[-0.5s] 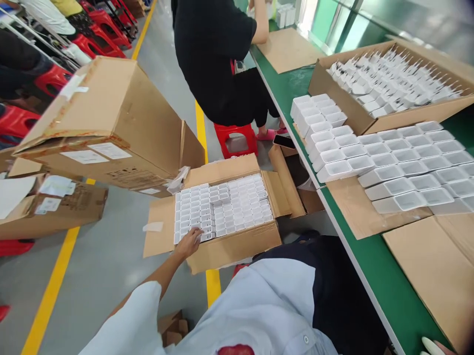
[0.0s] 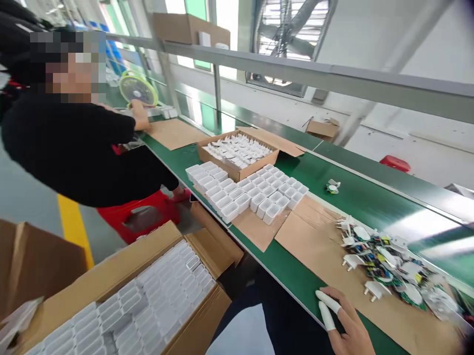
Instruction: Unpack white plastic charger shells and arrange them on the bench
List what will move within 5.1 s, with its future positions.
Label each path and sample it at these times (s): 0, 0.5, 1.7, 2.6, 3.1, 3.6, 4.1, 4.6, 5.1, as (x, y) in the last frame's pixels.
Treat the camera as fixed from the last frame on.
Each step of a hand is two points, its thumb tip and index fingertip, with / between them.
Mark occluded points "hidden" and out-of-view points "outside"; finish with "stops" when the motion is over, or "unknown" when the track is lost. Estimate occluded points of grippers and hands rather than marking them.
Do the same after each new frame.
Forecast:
bunch of white plastic charger shells: hidden hidden hidden outside outside (167, 330) (262, 245) (256, 231) (284, 215)
right hand: (336, 317)/(318, 298) (331, 315)/(317, 299) (323, 318)/(323, 317) (324, 313)/(317, 300) unknown

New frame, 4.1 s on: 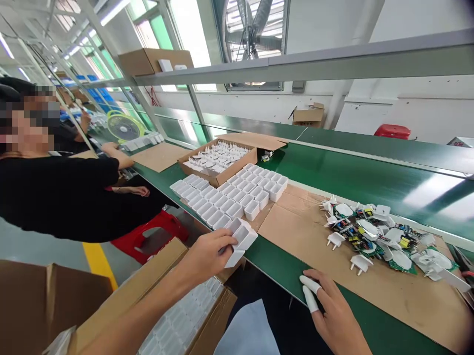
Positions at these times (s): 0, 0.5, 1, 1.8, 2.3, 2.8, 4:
bunch of white plastic charger shells: (239, 240) (240, 227) (266, 207) hidden hidden hidden hidden
bunch of white plastic charger shells: hidden hidden hidden hidden outside outside (300, 201)
left hand: (227, 243)/(236, 247) (234, 227)/(238, 230) (262, 205)/(266, 208) outside outside outside (306, 198)/(297, 201)
right hand: (317, 294)/(303, 281) (318, 301)/(300, 285) (321, 307)/(300, 284) unknown

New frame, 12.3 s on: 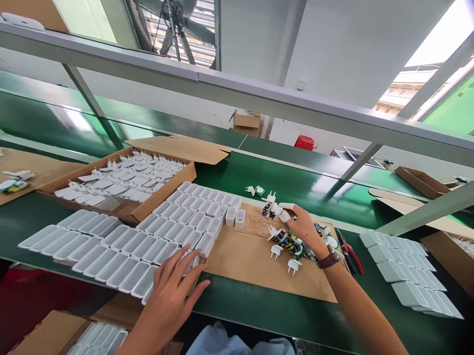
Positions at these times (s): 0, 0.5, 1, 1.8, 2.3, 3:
charger circuit board with white plug: (283, 214) (297, 243) (331, 278) (305, 278) (306, 290) (308, 310)
left hand: (202, 276)/(207, 267) (255, 252)/(255, 232) (256, 226)/(253, 224) (236, 230)/(232, 225) (214, 261)/(222, 245) (299, 315)/(307, 296)
right hand: (288, 218)/(278, 208) (302, 243)/(292, 235) (333, 281)/(326, 268) (313, 290)/(312, 271) (290, 272)/(283, 263) (298, 318)/(300, 290)

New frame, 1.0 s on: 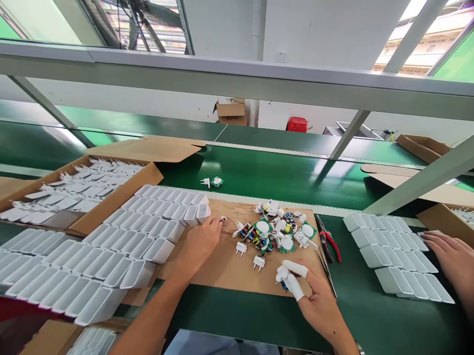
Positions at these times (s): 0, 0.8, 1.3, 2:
charger circuit board with white plug: (284, 277) (267, 275) (265, 289) (263, 312)
left hand: (218, 224)/(219, 221) (171, 235)/(173, 228) (152, 271)/(157, 253) (252, 319)/(263, 297)
right hand: (292, 279)/(282, 266) (278, 286)/(277, 266) (240, 274)/(232, 264) (257, 320)/(259, 290)

